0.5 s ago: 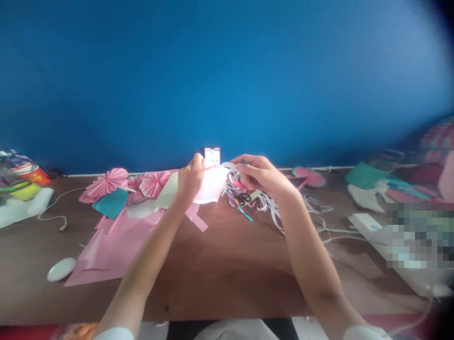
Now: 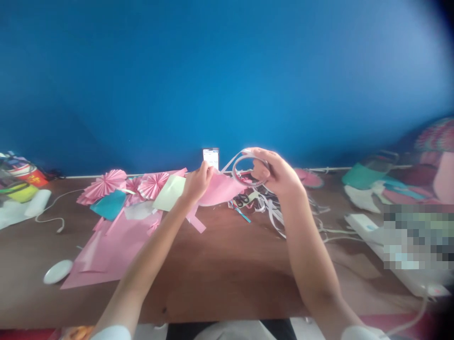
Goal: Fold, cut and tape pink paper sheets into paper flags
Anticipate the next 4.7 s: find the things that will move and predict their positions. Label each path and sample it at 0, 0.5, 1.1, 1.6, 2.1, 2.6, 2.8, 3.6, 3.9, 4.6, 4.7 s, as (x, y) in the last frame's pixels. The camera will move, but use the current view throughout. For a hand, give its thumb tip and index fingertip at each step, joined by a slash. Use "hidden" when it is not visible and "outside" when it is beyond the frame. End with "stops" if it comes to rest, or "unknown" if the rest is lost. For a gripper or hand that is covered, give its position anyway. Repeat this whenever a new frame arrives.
pink paper sheet: (219, 189) (219, 193) (210, 198) (218, 186) (214, 191) (210, 226) (214, 237) (222, 244) (220, 241) stops
roll of white double-sided tape: (251, 170) (251, 172) (254, 173) (261, 174) (263, 175) (260, 177) (260, 177) (244, 181) (242, 182) (238, 183) (238, 184)
left hand: (211, 169)/(209, 172) (214, 175)/(212, 177) (210, 171)/(208, 170) (211, 170)/(202, 173) (212, 167)/(213, 170) (223, 191)/(224, 191) (223, 196)/(225, 197) (234, 210)/(235, 210) stops
right hand: (254, 150)/(244, 154) (255, 150)/(246, 157) (255, 152)/(250, 159) (252, 163)/(248, 165) (251, 167)/(249, 168) (250, 161)/(247, 164) (252, 159)/(247, 162) (236, 165)/(232, 168) (234, 166)/(229, 170) (228, 170)/(225, 172) (229, 170)/(225, 173)

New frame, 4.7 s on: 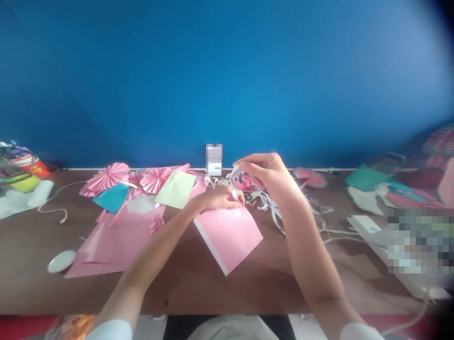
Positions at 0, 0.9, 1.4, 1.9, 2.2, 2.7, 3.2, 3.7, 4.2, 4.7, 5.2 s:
pink paper sheet: (228, 235) (209, 207) (203, 201) (215, 182) (215, 185) (213, 186) (213, 179) (205, 186) (207, 184) (201, 198) (217, 231)
roll of white double-sided tape: (248, 179) (267, 172) (270, 175) (273, 174) (274, 173) (270, 173) (271, 172) (271, 171) (271, 175) (280, 172) (278, 172)
left hand: (242, 206)/(244, 207) (214, 177)/(217, 177) (204, 165)/(199, 175) (201, 158)/(201, 167) (195, 155)/(193, 167) (194, 154)/(190, 168) (192, 153)/(184, 168) (193, 157)/(182, 172) (200, 161)/(187, 171) (207, 172)/(215, 163) (212, 198)/(225, 194)
right hand: (239, 165)/(234, 168) (264, 155)/(258, 157) (263, 161)/(259, 162) (262, 163)/(260, 164) (260, 163)/(257, 158) (259, 161)/(254, 159) (263, 160)/(257, 155) (263, 160)/(256, 158) (258, 166)/(252, 167) (272, 158)/(267, 159) (270, 161)/(264, 162)

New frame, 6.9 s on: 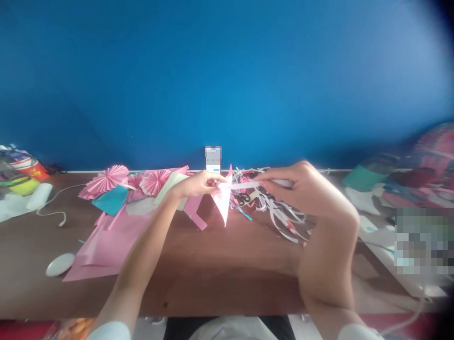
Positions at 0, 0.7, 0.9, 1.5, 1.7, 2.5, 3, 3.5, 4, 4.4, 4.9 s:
pink paper sheet: (223, 198) (221, 212) (231, 214) (229, 212) (231, 212) (218, 210) (221, 208) (232, 210) (222, 204) (224, 202) (227, 205)
roll of white double-sided tape: (280, 182) (280, 174) (277, 173) (274, 174) (274, 174) (270, 175) (272, 175) (269, 174) (262, 175) stops
left hand: (221, 190)/(229, 182) (210, 202)/(227, 190) (210, 202)/(227, 188) (209, 202)/(226, 188) (208, 204)/(227, 189) (203, 204)/(222, 190) (201, 204)/(220, 190) (227, 190)/(229, 188) (229, 182)/(219, 194) (230, 182)/(236, 178) (229, 183)/(236, 181)
right hand: (264, 183)/(255, 186) (266, 173)/(260, 174) (266, 171)/(260, 174) (263, 171)/(258, 172) (263, 171)/(256, 172) (261, 172)/(251, 168) (260, 172)/(254, 176) (256, 172)/(250, 176) (253, 173)/(245, 176) (254, 171)/(244, 164) (255, 172)/(244, 172)

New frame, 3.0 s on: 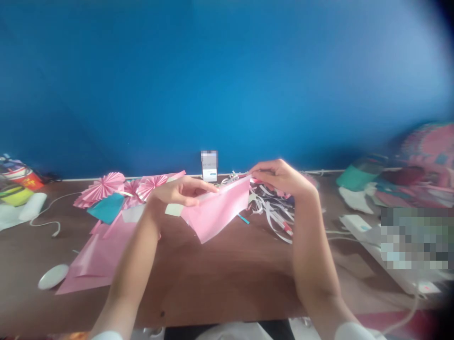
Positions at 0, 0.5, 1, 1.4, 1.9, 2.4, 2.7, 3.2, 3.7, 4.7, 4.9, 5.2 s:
pink paper sheet: (218, 210) (229, 212) (219, 206) (221, 204) (224, 207) (225, 210) (228, 205) (223, 207) (223, 204) (231, 197) (231, 196) (236, 193)
roll of white double-sided tape: (265, 177) (262, 176) (256, 176) (257, 176) (257, 177) (257, 179) (256, 180) (250, 181) (252, 178) (270, 173) (269, 172) (274, 170)
left hand: (198, 206)/(217, 192) (224, 192)/(226, 191) (225, 185)/(216, 196) (226, 185)/(232, 180) (225, 186)/(232, 183) (226, 193)/(217, 201) (227, 195)/(220, 202) (233, 188)/(228, 198) (228, 186)/(222, 196) (216, 181)/(211, 186) (215, 181)/(209, 186) (215, 181)/(213, 185)
right hand: (254, 174)/(249, 178) (250, 174)/(245, 178) (247, 175)/(240, 178) (248, 174)/(239, 167) (249, 174)/(239, 174) (249, 180)/(239, 181) (249, 180)/(241, 184) (244, 182)/(235, 184) (244, 181)/(241, 185) (257, 174)/(254, 177) (258, 172)/(255, 176) (261, 171)/(259, 173)

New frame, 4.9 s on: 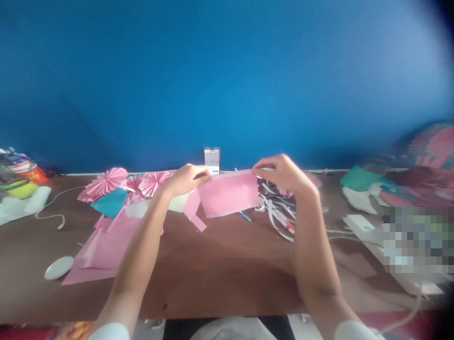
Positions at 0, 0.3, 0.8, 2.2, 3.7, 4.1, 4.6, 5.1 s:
pink paper sheet: (228, 194) (233, 191) (234, 190) (228, 193) (221, 201) (216, 210) (217, 216) (213, 209)
roll of white double-sided tape: (267, 170) (272, 168) (273, 168) (266, 170) (253, 174) (242, 178) stops
left hand: (212, 178)/(206, 183) (212, 178)/(211, 182) (215, 182)/(211, 187) (210, 181)/(209, 187) (222, 183)/(226, 182) (226, 182)/(222, 190) (229, 183)/(226, 192) (226, 185)/(230, 187)
right hand: (255, 170)/(253, 174) (259, 168)/(257, 171) (260, 168)/(257, 171) (254, 170)/(252, 173) (243, 177)/(240, 181) (234, 181)/(231, 185) stops

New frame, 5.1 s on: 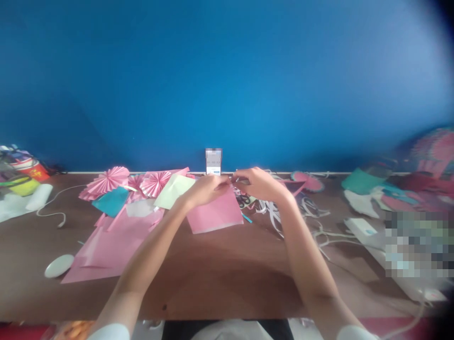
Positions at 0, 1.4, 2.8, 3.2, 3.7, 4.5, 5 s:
pink paper sheet: (215, 210) (214, 219) (206, 225) (204, 219) (207, 215) (208, 215) (209, 219)
left hand: (228, 186)/(232, 189) (228, 181)/(227, 185) (233, 183)/(231, 183) (232, 184)/(223, 190) (225, 177)/(212, 184) (224, 184)/(211, 188) (224, 191)/(223, 187)
right hand: (238, 184)/(234, 187) (235, 184)/(230, 187) (244, 173)/(240, 174) (240, 173)/(235, 172) (244, 173)/(238, 160) (245, 174)/(242, 174) (241, 180)/(238, 179)

